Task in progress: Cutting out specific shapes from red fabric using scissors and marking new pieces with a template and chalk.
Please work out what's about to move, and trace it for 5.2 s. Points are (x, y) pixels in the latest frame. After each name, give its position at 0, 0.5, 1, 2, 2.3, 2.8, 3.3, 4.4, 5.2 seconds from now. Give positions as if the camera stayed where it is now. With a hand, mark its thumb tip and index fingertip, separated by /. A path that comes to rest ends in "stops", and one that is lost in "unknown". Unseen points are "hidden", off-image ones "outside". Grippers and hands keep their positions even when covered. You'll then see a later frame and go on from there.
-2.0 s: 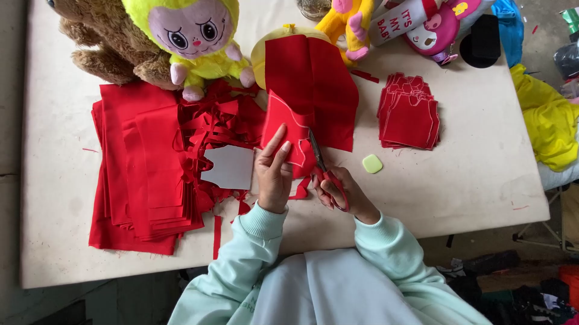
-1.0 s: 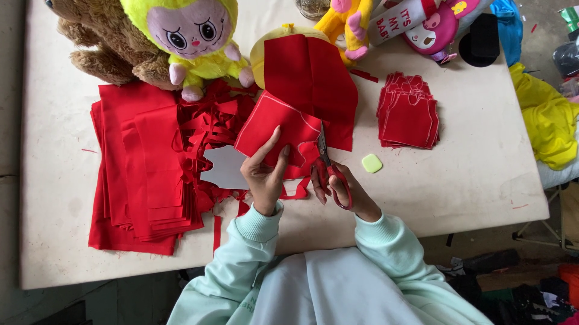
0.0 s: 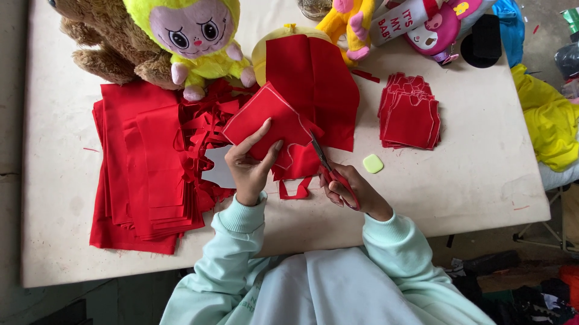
chalk-outlined red fabric piece: (273, 129) (273, 129) (274, 129) (280, 136) (281, 137) (279, 135) (277, 133) (285, 137) (285, 138)
left hand: (282, 143)/(267, 124) (281, 144)/(268, 123) (281, 142)/(269, 122) (287, 147)/(278, 123) (287, 148)/(278, 124) (286, 146)/(274, 121) (285, 145)/(272, 119) (293, 149)/(282, 121) (294, 150)/(283, 122)

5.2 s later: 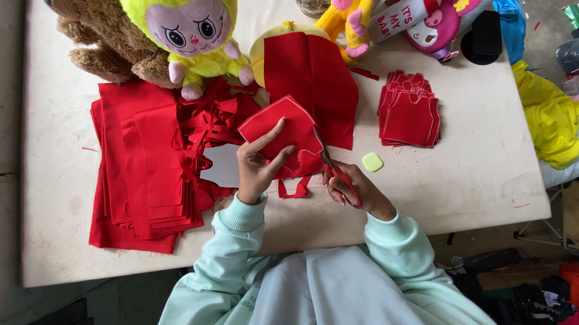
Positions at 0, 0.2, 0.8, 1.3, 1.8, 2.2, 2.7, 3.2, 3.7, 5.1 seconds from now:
chalk-outlined red fabric piece: (283, 136) (286, 138) (288, 137) (292, 138) (291, 137) (295, 138) (293, 137) (295, 138) (295, 139) (288, 138)
left hand: (292, 148)/(281, 120) (296, 150)/(285, 122) (299, 150)/(287, 121) (303, 151)/(292, 123) (302, 151)/(290, 124) (307, 153)/(295, 125) (307, 153)/(290, 126) (309, 154)/(290, 127) (310, 154)/(290, 127) (299, 152)/(286, 125)

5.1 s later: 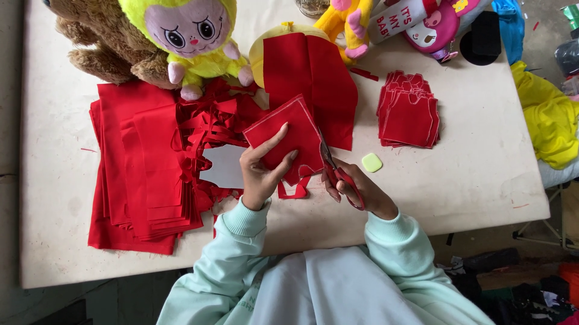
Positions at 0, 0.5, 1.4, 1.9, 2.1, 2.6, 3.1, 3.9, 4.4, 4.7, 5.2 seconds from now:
right hand: (338, 187)/(322, 185) (337, 185)/(325, 184) (331, 181)/(328, 185) (335, 186)/(324, 183) (335, 186)/(325, 183) (333, 182)/(328, 184) (329, 180)/(330, 185) (332, 179)/(329, 185) (334, 179)/(326, 183) (334, 179)/(329, 183) (330, 177)/(329, 184)

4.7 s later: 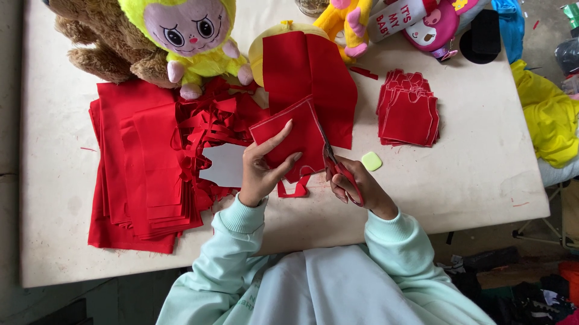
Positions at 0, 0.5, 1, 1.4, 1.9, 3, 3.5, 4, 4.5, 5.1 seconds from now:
chalk-outlined red fabric piece: (292, 139) (291, 137) (295, 142) (294, 141) (298, 144) stops
left hand: (302, 155)/(290, 125) (300, 154)/(289, 122) (301, 160)/(292, 132) (301, 159)/(292, 129) (305, 164)/(297, 134) stops

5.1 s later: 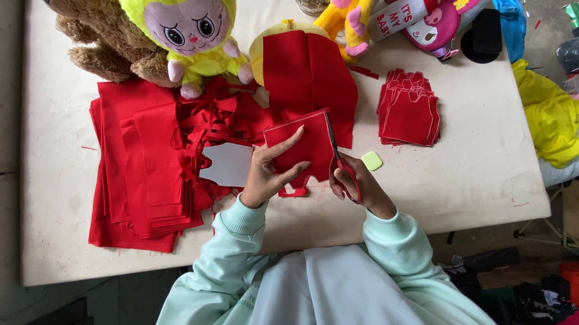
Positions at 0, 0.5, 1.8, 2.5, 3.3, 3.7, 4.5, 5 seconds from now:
red-handled scissors: (337, 158) (339, 158) (339, 157) (339, 156) (342, 152) (345, 146) (348, 142) (329, 153)
chalk-outlined red fabric piece: (300, 147) (302, 148) (302, 148) (304, 151) (301, 149) (303, 186) (295, 149) (274, 143)
left hand: (305, 166)/(299, 136) (306, 167)/(300, 136) (309, 167)/(301, 135) (307, 170)/(302, 138) (308, 167)/(304, 134) (307, 188)/(318, 173) (295, 160)/(299, 141) (284, 151)/(278, 133)
right hand: (336, 170)/(329, 180) (337, 172)/(328, 179) (333, 168)/(330, 179) (336, 168)/(328, 178) (340, 162)/(330, 173) (319, 173)/(324, 157) (312, 151)/(325, 146) (312, 175)/(309, 174)

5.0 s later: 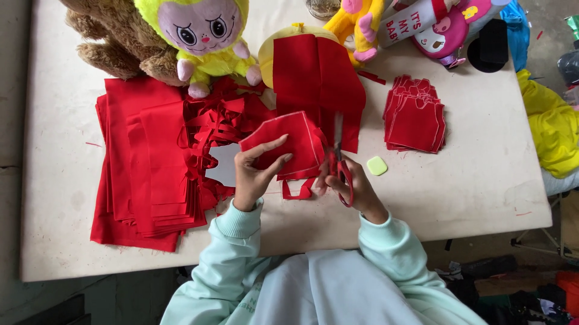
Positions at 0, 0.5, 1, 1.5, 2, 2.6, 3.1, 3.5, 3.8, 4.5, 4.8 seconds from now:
red-handled scissors: (338, 158) (331, 181) (333, 180) (334, 179) (334, 178) (335, 176) stops
left hand: (294, 155)/(288, 136) (294, 150)/(283, 127) (295, 151)/(283, 125) (296, 152)/(285, 126) stops
right hand: (321, 180)/(317, 178) (338, 210)/(323, 196) (337, 207)/(323, 195) (338, 205)/(323, 193) (338, 202)/(323, 192) (339, 202)/(325, 191) (340, 201)/(325, 192) (338, 199)/(327, 192) (338, 198)/(328, 193) (342, 198)/(330, 195) (347, 200)/(327, 191)

